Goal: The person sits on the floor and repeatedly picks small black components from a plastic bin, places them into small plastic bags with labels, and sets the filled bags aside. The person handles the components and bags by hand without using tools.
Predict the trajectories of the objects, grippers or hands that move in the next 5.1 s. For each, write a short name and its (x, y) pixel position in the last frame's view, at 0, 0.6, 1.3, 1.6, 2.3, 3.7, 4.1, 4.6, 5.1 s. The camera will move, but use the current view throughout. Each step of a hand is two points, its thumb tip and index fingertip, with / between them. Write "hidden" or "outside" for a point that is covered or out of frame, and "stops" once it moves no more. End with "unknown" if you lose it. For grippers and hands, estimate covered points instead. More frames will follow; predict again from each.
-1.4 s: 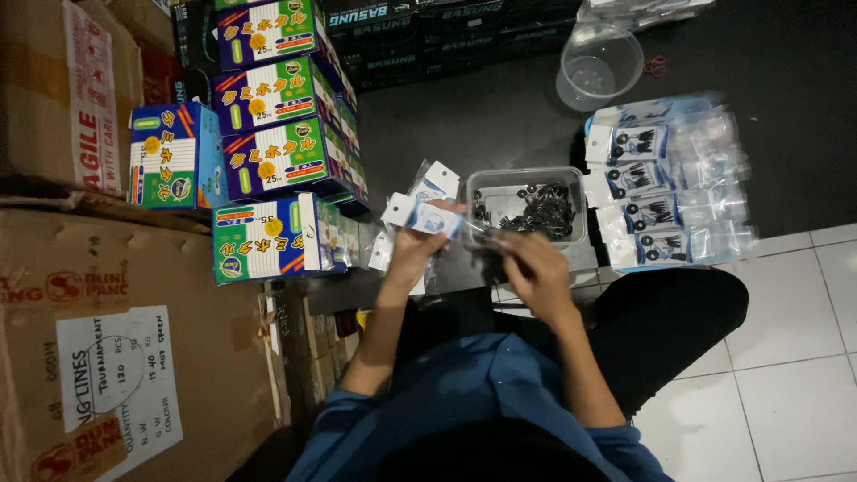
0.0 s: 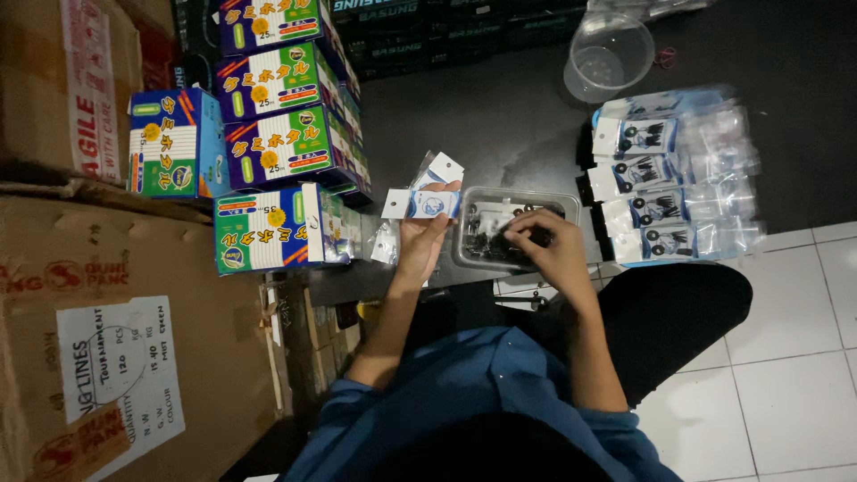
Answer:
small plastic bag with blue and white label: (431, 205) (447, 207) (479, 233) (486, 234) (493, 239) (441, 214) (441, 221) (451, 226) (447, 223)
small black component: (508, 237) (532, 230) (523, 240) (500, 238) (493, 242) (447, 219) (449, 226) stops
left hand: (449, 213)/(442, 187) (465, 222)/(456, 188) (509, 264)/(498, 215) (513, 261)/(506, 216) (517, 259)/(515, 224) (447, 204)/(453, 192) (444, 211)/(452, 202) stops
right hand: (505, 236)/(510, 232) (534, 232)/(539, 217) (535, 237)/(540, 232) (522, 245)/(533, 235) (523, 254)/(537, 248) (535, 224)/(547, 217) (511, 244)/(495, 229) (512, 227)/(510, 226) (521, 237)/(528, 228)

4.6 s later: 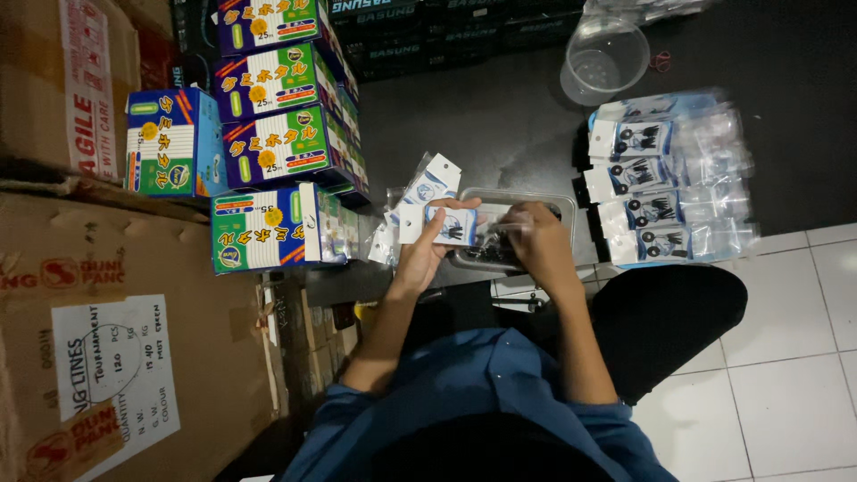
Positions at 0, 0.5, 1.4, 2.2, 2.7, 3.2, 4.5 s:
small plastic bag with blue and white label: (449, 225) (445, 222) (473, 237) (478, 234) (476, 237) (479, 237) (490, 240)
small black component: (455, 230) (451, 228) (479, 245) hidden hidden hidden hidden
small black component: hidden (514, 229) (515, 225) (501, 230) (495, 230) (463, 239) (471, 243)
left hand: (443, 208)/(461, 206) (439, 207)/(455, 204) (481, 228)/(489, 213) (503, 235)/(495, 218) (498, 232)/(485, 218) (500, 231)/(488, 218) (495, 256)/(492, 240)
right hand: (509, 227)/(507, 226) (518, 237)/(525, 227) (528, 238)/(526, 226) (515, 241)/(525, 234) (518, 241)/(520, 234) (517, 244)/(529, 238) (523, 250)/(549, 230)

